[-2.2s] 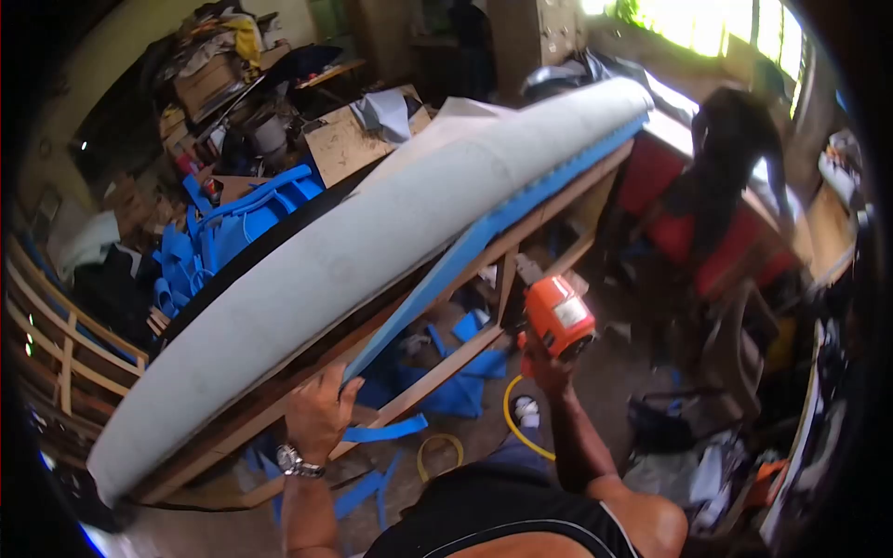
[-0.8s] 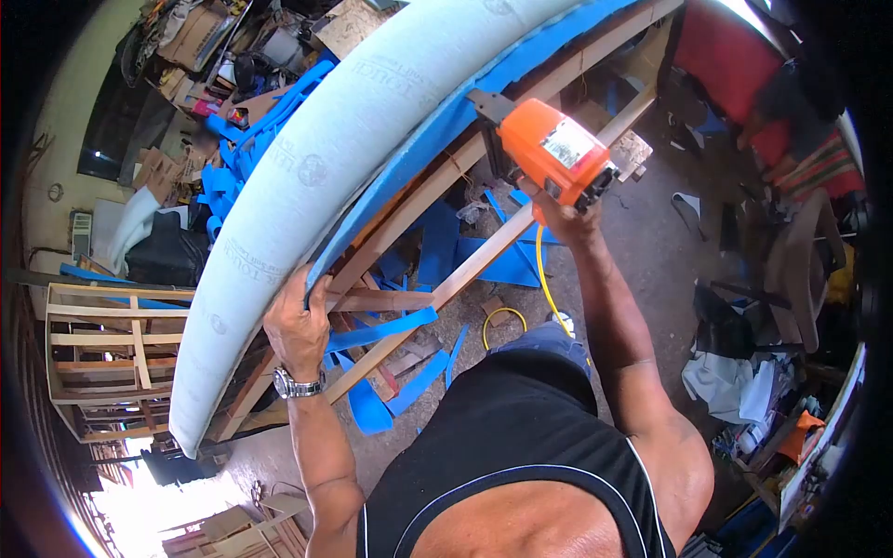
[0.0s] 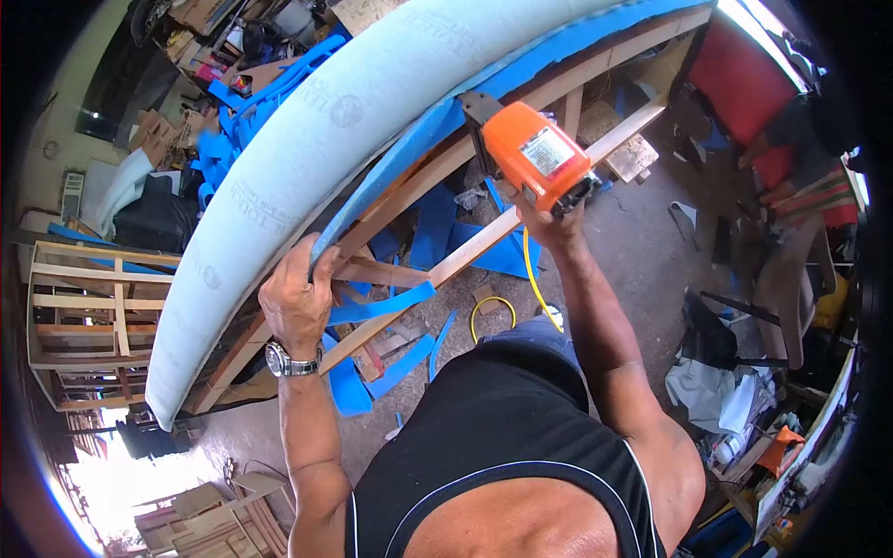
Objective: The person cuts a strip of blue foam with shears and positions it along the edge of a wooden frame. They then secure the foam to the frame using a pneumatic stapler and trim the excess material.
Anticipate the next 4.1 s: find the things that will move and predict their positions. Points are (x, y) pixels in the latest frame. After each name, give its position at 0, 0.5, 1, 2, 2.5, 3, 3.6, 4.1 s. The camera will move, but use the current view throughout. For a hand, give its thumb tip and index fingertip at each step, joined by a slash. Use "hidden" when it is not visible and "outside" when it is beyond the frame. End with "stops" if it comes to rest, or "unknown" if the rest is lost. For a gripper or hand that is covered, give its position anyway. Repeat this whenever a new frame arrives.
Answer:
orange pneumatic stapler: (533, 155) (506, 188) (476, 199) (420, 257) (377, 278) (383, 298) (382, 337) (381, 302)
long blue foam strip: (421, 137) (397, 155) (374, 174) (310, 235) (284, 263) (357, 200) (278, 287) (307, 254)
yellow air hose: (533, 282) (511, 298) (489, 313) (435, 351) (408, 372) (389, 397) (370, 423) (385, 411)
left hand: (332, 251)/(318, 237) (314, 264)/(300, 252) (298, 279)/(281, 267) unknown
right hand: (500, 190)/(511, 165) (465, 221)/(475, 191) (440, 236)/(448, 206) (393, 286)/(391, 265) (363, 313)/(365, 287) (381, 295)/(376, 281) (360, 353)/(366, 337) (358, 328)/(367, 306)

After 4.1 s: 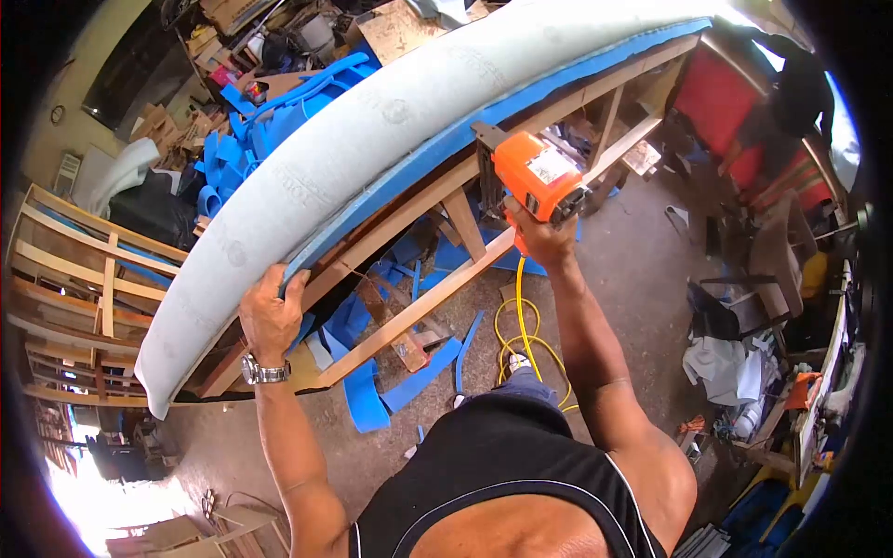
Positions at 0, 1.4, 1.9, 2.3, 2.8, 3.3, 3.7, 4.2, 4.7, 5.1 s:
orange pneumatic stapler: (536, 174) (459, 220) (467, 225) (451, 235) (424, 252) (426, 249) (401, 287) (390, 288) (361, 302) (339, 319)
long blue foam strip: (458, 135) (483, 123) (442, 149) (425, 159) (423, 163) (337, 222) (338, 230) (345, 220) (337, 232) (309, 253)
yellow air hose: (520, 310) (501, 333) (468, 347) (460, 345) (457, 352) (409, 380) (378, 412) (390, 399) (377, 400) (348, 416)
left hand: (298, 274)/(290, 274) (306, 279)/(297, 275) (294, 290)/(281, 283) (294, 288)/(281, 284) (293, 290)/(279, 286) (234, 373)/(223, 364) (206, 373)/(201, 369) stops
right hand: (505, 206)/(515, 184) (440, 245)/(444, 219) (437, 256)/(445, 234) (419, 264)/(427, 241) (408, 289)/(410, 267) (397, 279)/(406, 262) (374, 311)/(388, 295) (362, 314)/(369, 288) (340, 332)/(347, 308) (321, 343)/(323, 327)

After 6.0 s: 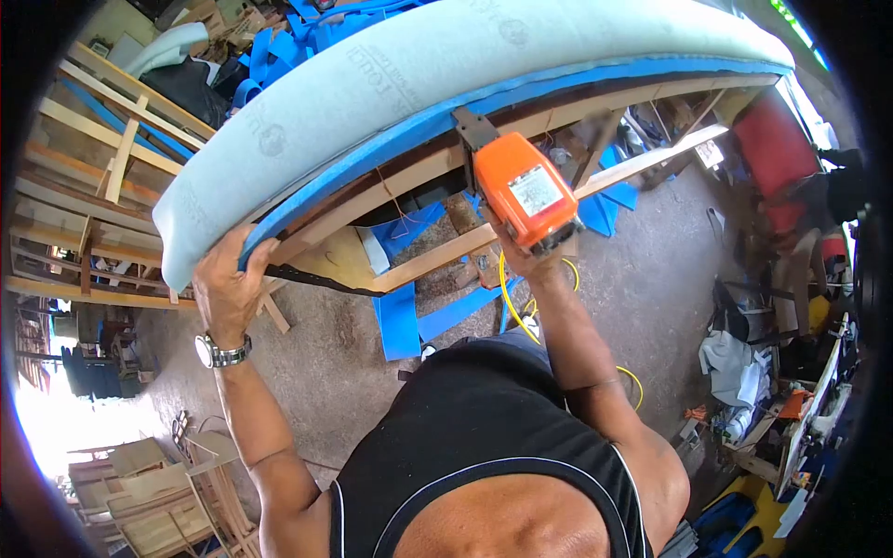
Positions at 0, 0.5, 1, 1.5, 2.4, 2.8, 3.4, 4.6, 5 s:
orange pneumatic stapler: (522, 188) (488, 191) (511, 186) (459, 221) (404, 245) (412, 283) (350, 285) (580, 404) (700, 398)
long blue foam strip: (516, 92) (493, 103) (486, 107) (474, 111) (445, 124) (434, 132) (430, 133) (468, 102) (468, 102)
yellow air hose: (509, 304) (482, 309) (462, 316) (437, 332) (394, 348) (391, 361) (336, 380) (512, 363) (619, 381)
left hand: (271, 239)/(255, 227) (238, 259)/(221, 253) (224, 266)/(213, 261) (215, 268)/(206, 266) (217, 266)/(208, 264) (214, 268)/(207, 269) (214, 269)/(206, 268) (327, 318)/(325, 310) (603, 339)/(610, 319)
right hand: (478, 218)/(486, 189) (461, 232)/(457, 213) (471, 231)/(464, 210) (422, 249)/(427, 231) (371, 272)/(371, 257) (388, 302)/(388, 283) (320, 308)/(323, 291) (560, 400)/(562, 404) (712, 402)/(697, 394)

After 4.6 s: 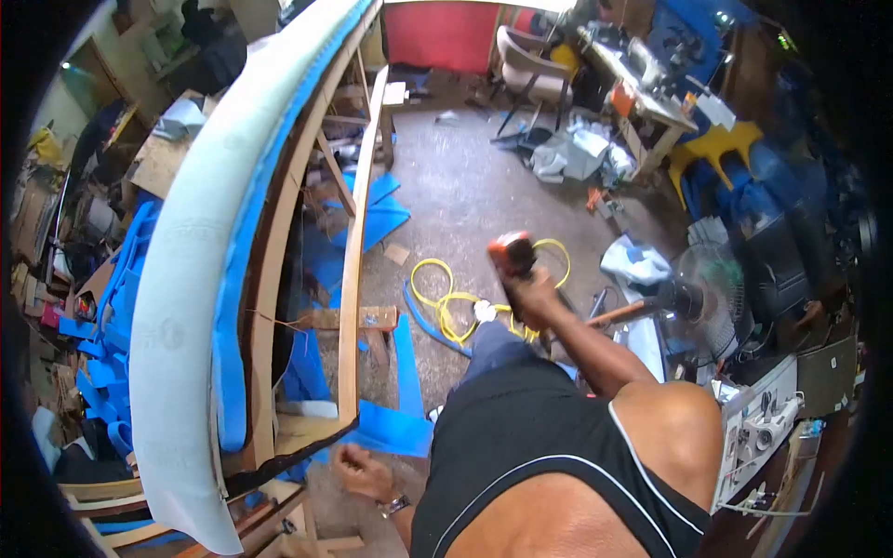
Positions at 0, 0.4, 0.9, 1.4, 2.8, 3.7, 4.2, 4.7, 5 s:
orange pneumatic stapler: (513, 261) (551, 166) (545, 128) (557, 81) (644, 187) (636, 191) stops
yellow air hose: (458, 307) (507, 223) (587, 160) (574, 106) (645, 208) (637, 212) (637, 205) stops
left hand: (348, 444)/(341, 445) (465, 220)/(453, 211) (524, 157)/(516, 160) (531, 101)/(520, 106) (604, 205)/(604, 203) (615, 204)/(615, 203) stops
right hand: (503, 275)/(510, 278) (558, 156)/(547, 169) (541, 124)/(536, 130) (553, 77)/(550, 80) (648, 180)/(640, 176) (641, 185)/(633, 180) stops

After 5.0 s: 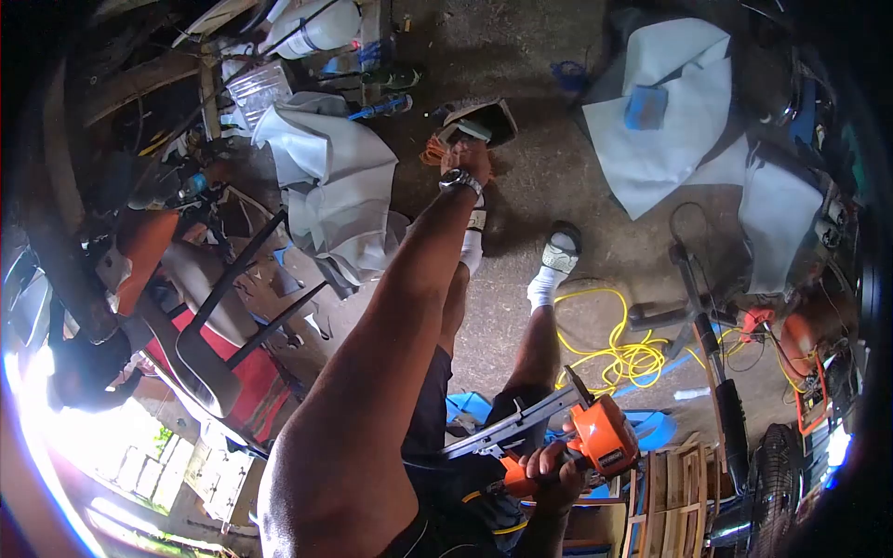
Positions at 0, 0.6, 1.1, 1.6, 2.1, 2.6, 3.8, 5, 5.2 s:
orange pneumatic stapler: (583, 444) (587, 447) (592, 433) (588, 430) (590, 441) (592, 479) outside outside outside
strip of metal staples: hidden hidden hidden (457, 138) (462, 125) (447, 177) outside hidden hidden
yellow air hose: (625, 354) (631, 369) (651, 352) (650, 351) (651, 371) (641, 428) outside outside outside
left hand: (483, 154)/(479, 147) (479, 167)/(476, 157) (487, 149)/(477, 147) (474, 161)/(467, 160) (468, 153)/(458, 134) (443, 186)/(436, 177) outside outside outside
right hand: (574, 466)/(549, 465) (572, 472)/(572, 429) (578, 462)/(560, 451) (572, 459)/(567, 419) (576, 469)/(562, 447) (580, 504)/(570, 475) outside outside outside

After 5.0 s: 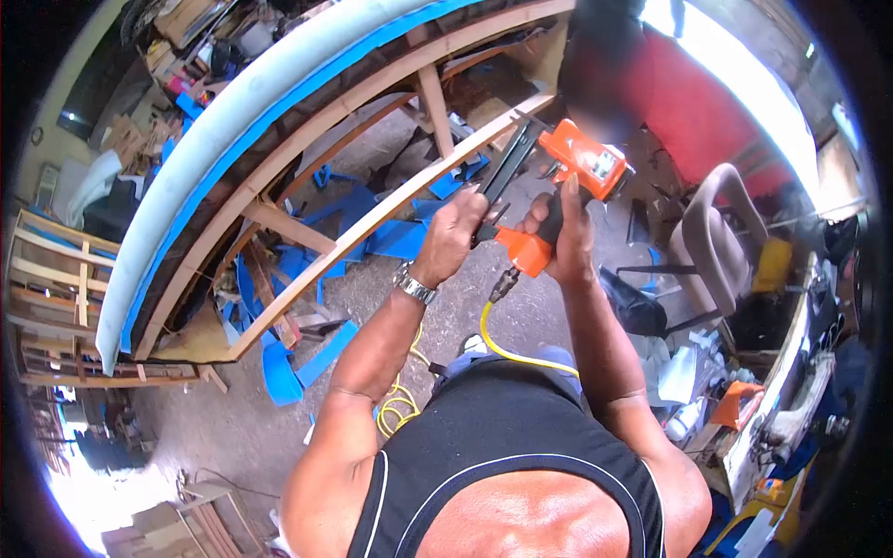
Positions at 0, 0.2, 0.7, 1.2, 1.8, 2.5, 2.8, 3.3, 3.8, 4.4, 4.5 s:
orange pneumatic stapler: (558, 184) (511, 153) (468, 125) (448, 130) (348, 212) (252, 384) (225, 396) (171, 375) (157, 363) (138, 384) (135, 392)
yellow air hose: (502, 352) (506, 331) (559, 288) (589, 277) (529, 329) (366, 474) (301, 432) (232, 391) (188, 422) (160, 434) (156, 437)
left hand: (486, 200)/(494, 196) (489, 191)/(487, 208) (464, 162)/(487, 165) (475, 160)/(516, 163) (396, 262)/(423, 246) (303, 443)/(294, 422) (268, 431)/(266, 406) (201, 381)/(205, 373) (175, 395)/(172, 383) (126, 363)/(132, 355) (120, 363)/(124, 357)
right hand: (573, 180)/(545, 180) (507, 155)/(504, 163) (518, 125)/(490, 118) (531, 216)/(524, 162) (448, 275)/(410, 235) (325, 416)/(317, 404) (289, 431)/(258, 407) (193, 396)/(182, 378) (167, 407)/(157, 370) (147, 409)/(147, 392) (142, 411)/(141, 395)

